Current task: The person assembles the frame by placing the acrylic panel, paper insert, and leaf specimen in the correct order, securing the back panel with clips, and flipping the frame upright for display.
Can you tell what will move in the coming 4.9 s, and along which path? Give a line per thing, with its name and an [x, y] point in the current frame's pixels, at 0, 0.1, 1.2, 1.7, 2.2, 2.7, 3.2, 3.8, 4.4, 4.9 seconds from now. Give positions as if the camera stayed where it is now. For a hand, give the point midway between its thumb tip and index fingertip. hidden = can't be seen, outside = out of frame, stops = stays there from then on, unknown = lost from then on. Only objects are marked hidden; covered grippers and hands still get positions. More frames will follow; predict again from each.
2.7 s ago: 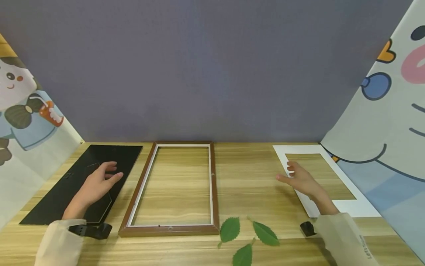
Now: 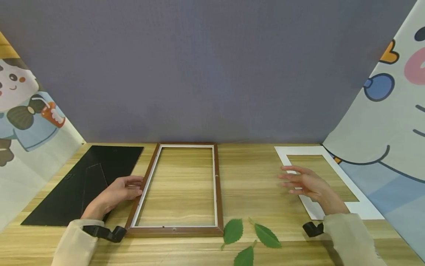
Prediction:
brown wooden picture frame: [181, 187] [183, 187] [188, 187] [188, 187] [188, 187] [188, 187] [188, 187] [188, 188] [191, 188] [192, 188]
clear acrylic panel: [256, 180] [257, 179] [261, 177] [249, 178] [236, 178] [226, 179] [217, 179] [208, 180] [201, 181] [197, 183]
left hand: [143, 187] [144, 188] [150, 189] [149, 189] [150, 189] [149, 190] [150, 190] [149, 190] [153, 190] [155, 191]
right hand: [285, 173] [289, 172] [296, 170] [283, 168] [268, 168] [259, 169] [248, 170] [239, 171] [235, 174] [230, 178]

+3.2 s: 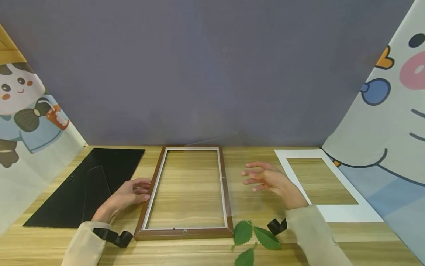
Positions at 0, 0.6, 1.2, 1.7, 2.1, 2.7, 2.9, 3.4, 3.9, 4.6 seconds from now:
clear acrylic panel: [218, 181] [208, 181] [202, 183] [198, 184] [197, 185] [196, 186] stops
right hand: [248, 171] [239, 173] [235, 176] [230, 180] [229, 181] [226, 185] stops

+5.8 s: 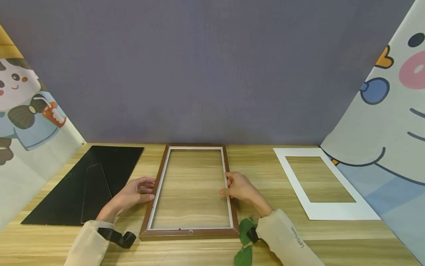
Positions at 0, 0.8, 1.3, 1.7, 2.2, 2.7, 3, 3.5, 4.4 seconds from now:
right hand: [224, 183] [225, 185] [226, 186] [230, 185] [240, 183] [256, 178] [275, 175] [301, 176] [334, 178]

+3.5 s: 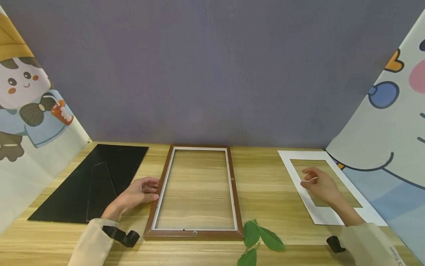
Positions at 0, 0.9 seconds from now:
right hand: [306, 180] [340, 182]

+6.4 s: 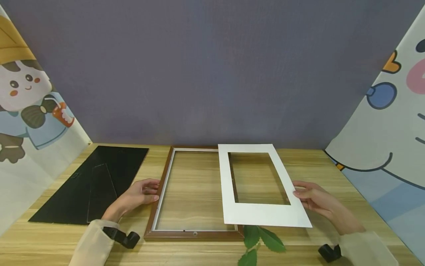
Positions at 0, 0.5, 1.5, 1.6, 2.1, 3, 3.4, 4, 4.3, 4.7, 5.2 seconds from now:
white paper mat insert: hidden [248, 182] [224, 181] [222, 181] [212, 180] [202, 181] [200, 182] [198, 184] stops

